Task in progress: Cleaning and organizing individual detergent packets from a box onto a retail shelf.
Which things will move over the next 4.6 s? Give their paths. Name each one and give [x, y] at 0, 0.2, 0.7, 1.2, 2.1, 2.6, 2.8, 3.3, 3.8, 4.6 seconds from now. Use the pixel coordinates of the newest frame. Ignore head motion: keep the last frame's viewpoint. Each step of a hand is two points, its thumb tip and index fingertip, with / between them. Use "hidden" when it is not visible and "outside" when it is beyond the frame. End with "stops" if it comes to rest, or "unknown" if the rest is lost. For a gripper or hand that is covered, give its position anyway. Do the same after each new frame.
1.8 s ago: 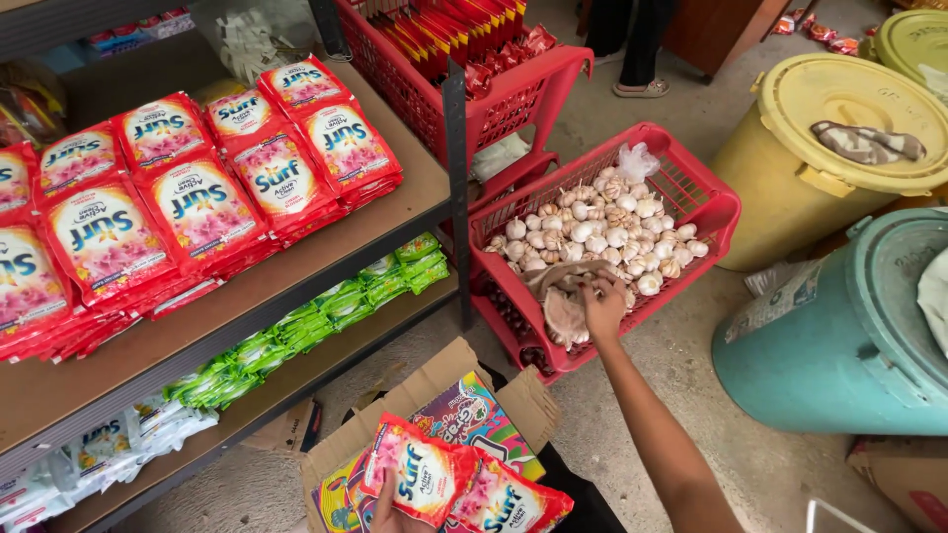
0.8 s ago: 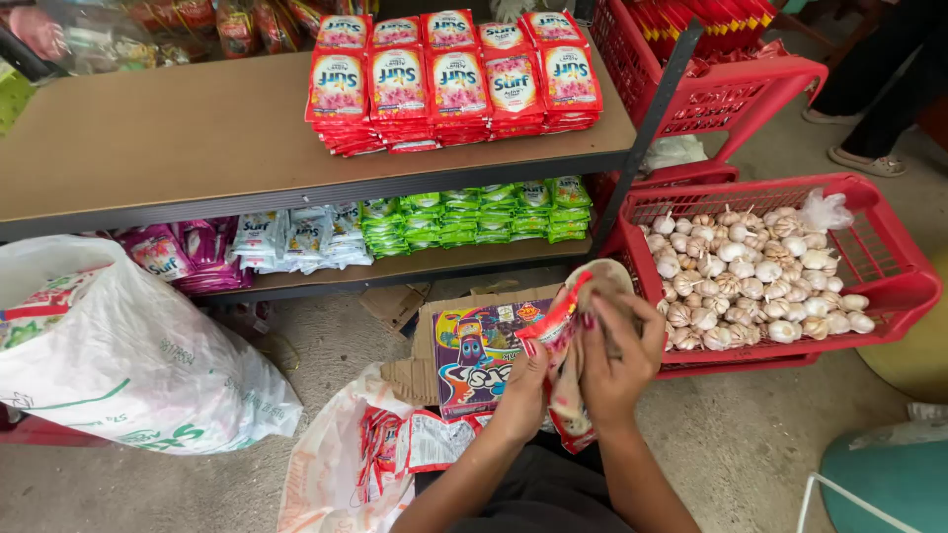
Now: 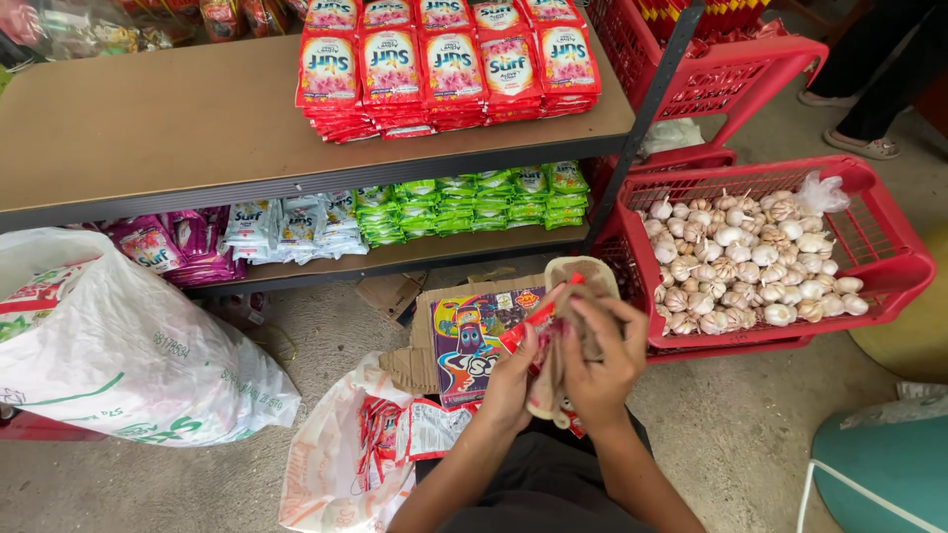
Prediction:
strip of red Surf detergent sachets: [539, 326] [535, 328] [536, 326] [538, 319] [539, 315] [531, 330] [551, 359] [525, 304] [520, 303] [526, 329]
beige wiping cloth: [572, 326] [570, 325] [569, 331] [573, 337] [570, 344] [560, 345] [585, 329] [569, 341] [572, 330] [574, 390]
left hand: [528, 321]/[561, 290] [529, 323]/[562, 286] [518, 320]/[561, 281] [498, 311]/[552, 273] [541, 360]/[546, 271] [541, 360]/[541, 274] [533, 340]/[544, 272] [474, 288]/[525, 253] [468, 274]/[521, 245] [453, 255]/[519, 226]
right hand: [567, 327]/[575, 303] [572, 328]/[580, 300] [569, 329]/[577, 300] [557, 336]/[560, 306] [560, 350]/[539, 330] [559, 340]/[537, 326] [580, 322]/[566, 300] [531, 351]/[513, 335] [537, 362]/[512, 351] [566, 367]/[560, 323]

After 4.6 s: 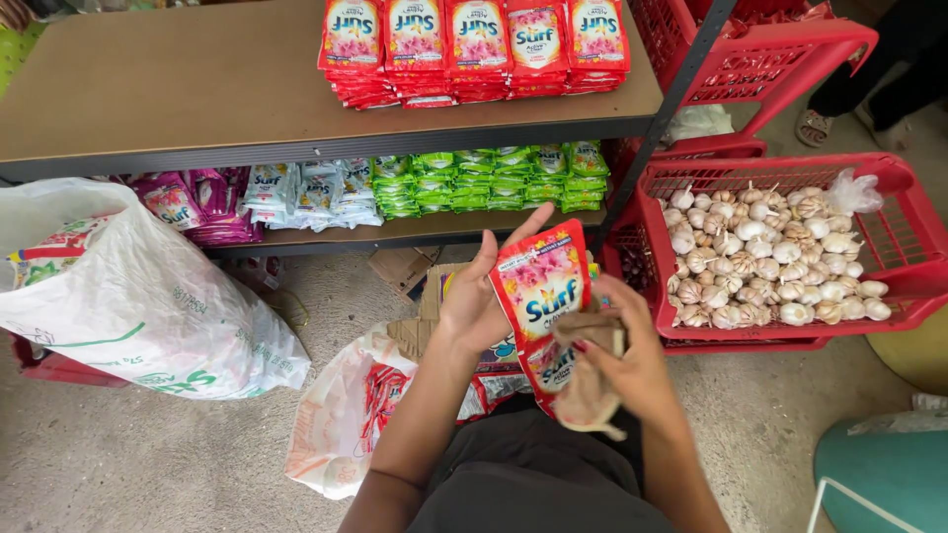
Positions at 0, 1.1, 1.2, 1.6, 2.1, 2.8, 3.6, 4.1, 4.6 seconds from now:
strip of red Surf detergent sachets: [545, 308] [541, 313] [533, 300] [538, 302] [530, 317] [538, 312] [531, 321] [536, 324] [530, 304]
beige wiping cloth: [588, 373] [602, 350] [603, 326] [583, 338] [589, 345] [584, 375] [611, 342] [582, 337] [583, 358]
left hand: [476, 228]/[545, 204] [509, 292]/[541, 277] [506, 291]/[539, 273] [496, 292]/[546, 279] [516, 308]/[529, 282] [536, 315]/[533, 273] [510, 309]/[535, 289] [498, 299]/[548, 291] [496, 292]/[542, 289]
right hand: [582, 350]/[579, 305] [602, 308]/[601, 284] [606, 300]/[611, 280] [574, 314]/[575, 289] [603, 314]/[606, 296] [600, 347]/[613, 328] [613, 304]/[619, 282] [581, 294]/[587, 277] [533, 372]/[522, 354]

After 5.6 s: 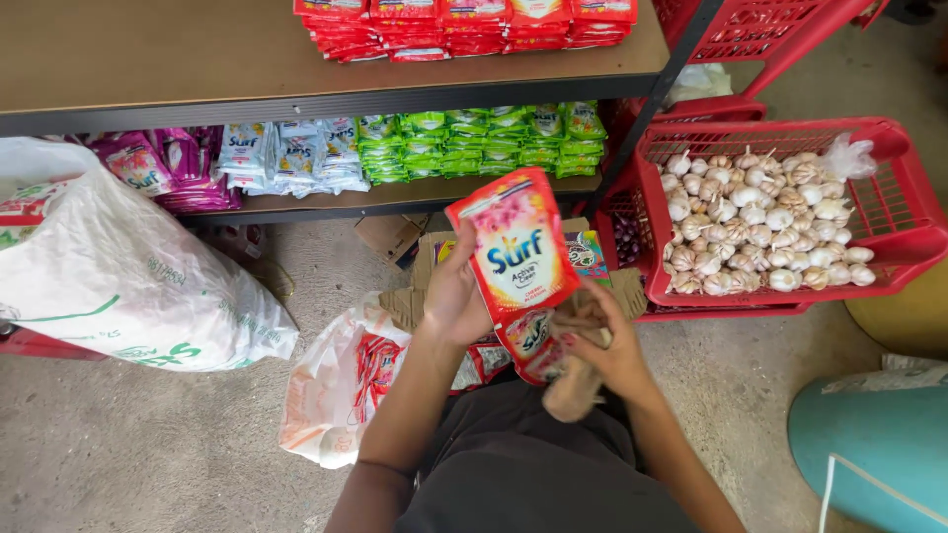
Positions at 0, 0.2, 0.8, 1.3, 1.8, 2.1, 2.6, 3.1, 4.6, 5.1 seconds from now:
strip of red Surf detergent sachets: [518, 269] [530, 259] [516, 278] [540, 278] [544, 283] [528, 291] [522, 296] [525, 304] [516, 312] [517, 149]
beige wiping cloth: [578, 367] [582, 380] [584, 323] [590, 317] [599, 325] [591, 318] [589, 316] [577, 324] hidden [585, 409]
left hand: [465, 222]/[524, 217] [477, 188]/[537, 190] [500, 265]/[550, 268] [496, 267]/[553, 273] [498, 270]/[558, 278] [483, 254]/[548, 255] [469, 257]/[533, 261] [487, 273]/[530, 274] [274, 171]/[605, 111] outside
right hand: [562, 342]/[567, 302] [569, 348]/[564, 305] [541, 302]/[541, 269] [526, 319]/[519, 302] [524, 330]/[517, 314] [540, 349]/[533, 336] [536, 339]/[535, 326] [567, 277]/[569, 266] [581, 271]/[574, 255] [526, 387]/[502, 349]

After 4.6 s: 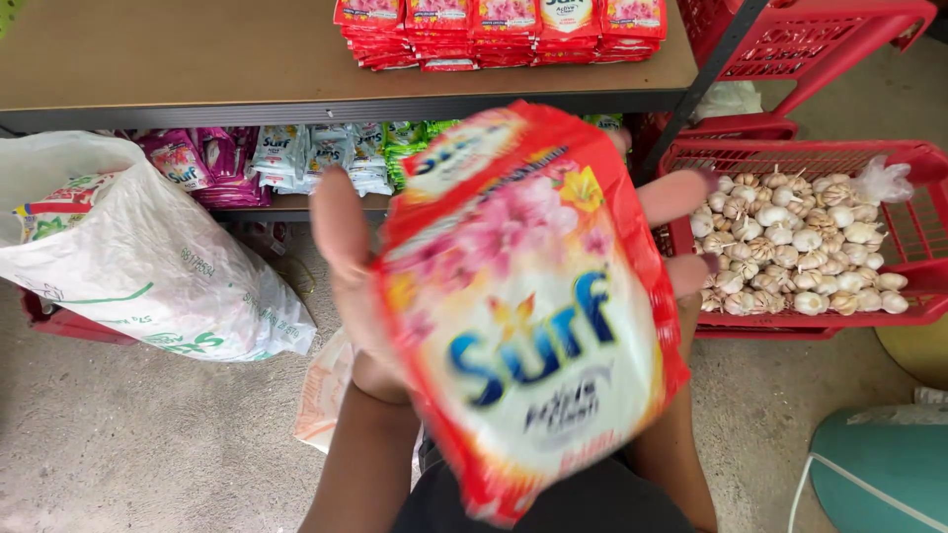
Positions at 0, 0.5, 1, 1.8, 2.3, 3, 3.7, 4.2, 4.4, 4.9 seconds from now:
strip of red Surf detergent sachets: [526, 318] [534, 164] [537, 301] [526, 265] [529, 279] [532, 303] [527, 308] [533, 312] [531, 300] [537, 310]
beige wiping cloth: hidden [593, 424] [614, 447] [575, 298] [565, 323] [557, 362] [570, 341] [567, 355] [550, 367] [547, 375]
left hand: [308, 177]/[618, 131] outside [495, 172]/[575, 167] [485, 244]/[547, 189] [482, 251]/[547, 201] [517, 310]/[547, 220] [446, 264]/[541, 220] [463, 273]/[548, 230] [461, 265]/[547, 228] [495, 283]/[557, 236]
right hand: [594, 285]/[588, 270] [535, 399]/[512, 359] [563, 436]/[560, 414] [529, 332]/[539, 300] [522, 349]/[515, 328] [562, 329]/[565, 312] [594, 299]/[597, 282] [575, 305]/[575, 285] [546, 336]/[541, 317] [560, 331]/[556, 314]

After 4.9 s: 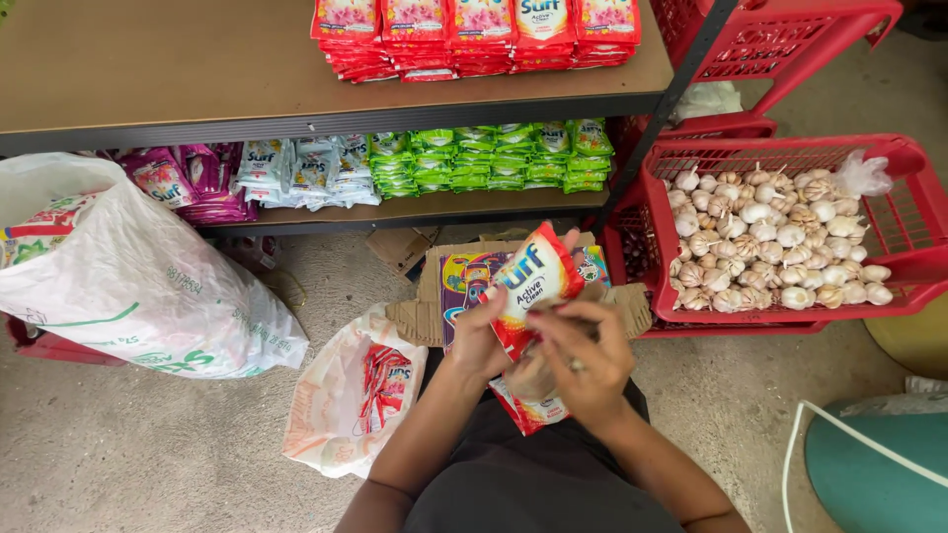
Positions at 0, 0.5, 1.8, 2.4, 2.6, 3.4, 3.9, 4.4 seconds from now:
strip of red Surf detergent sachets: [530, 302] [533, 308] [538, 314] [532, 318] [527, 320] [530, 325] [532, 317] [533, 316]
beige wiping cloth: [542, 367] [550, 371] [555, 371] [551, 378] [607, 415] [612, 415] [576, 350] [571, 351]
left hand: [487, 276]/[549, 228] [510, 283]/[555, 246] [510, 284]/[567, 263] [495, 274]/[554, 264] [475, 259]/[554, 247] [518, 311]/[563, 265] [527, 342]/[562, 263] [521, 351]/[562, 268]
right hand: [554, 323]/[549, 306] [556, 328]/[553, 312] [570, 317]/[568, 300] [566, 326]/[558, 310] [582, 366]/[571, 340] [585, 367]/[575, 345] [568, 327]/[574, 310] [566, 327]/[568, 310]

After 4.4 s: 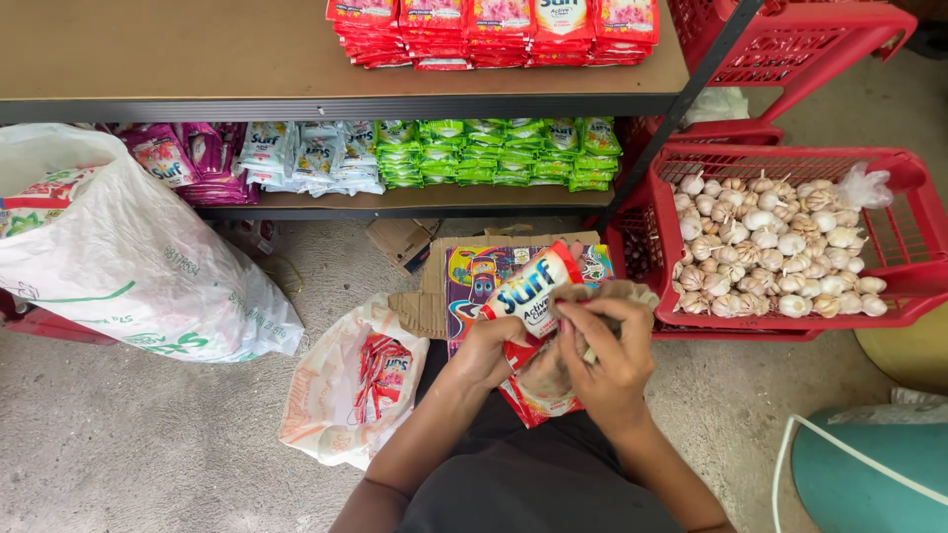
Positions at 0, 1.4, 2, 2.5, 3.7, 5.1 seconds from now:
strip of red Surf detergent sachets: [533, 308] [533, 298] [535, 293] [533, 293] [531, 274] [532, 279]
beige wiping cloth: [572, 343] [581, 356] [573, 344] [568, 348] [583, 341] [593, 342]
left hand: [521, 342]/[564, 260] [472, 285]/[534, 267] [516, 266]/[546, 261] [521, 271]/[544, 264] [504, 258]/[547, 260] [526, 274]/[548, 274]
right hand: [567, 319]/[570, 302] [605, 309]/[616, 285] [557, 294]/[558, 273] [560, 307]/[556, 290] [529, 318]/[523, 301] [549, 312]/[548, 297]

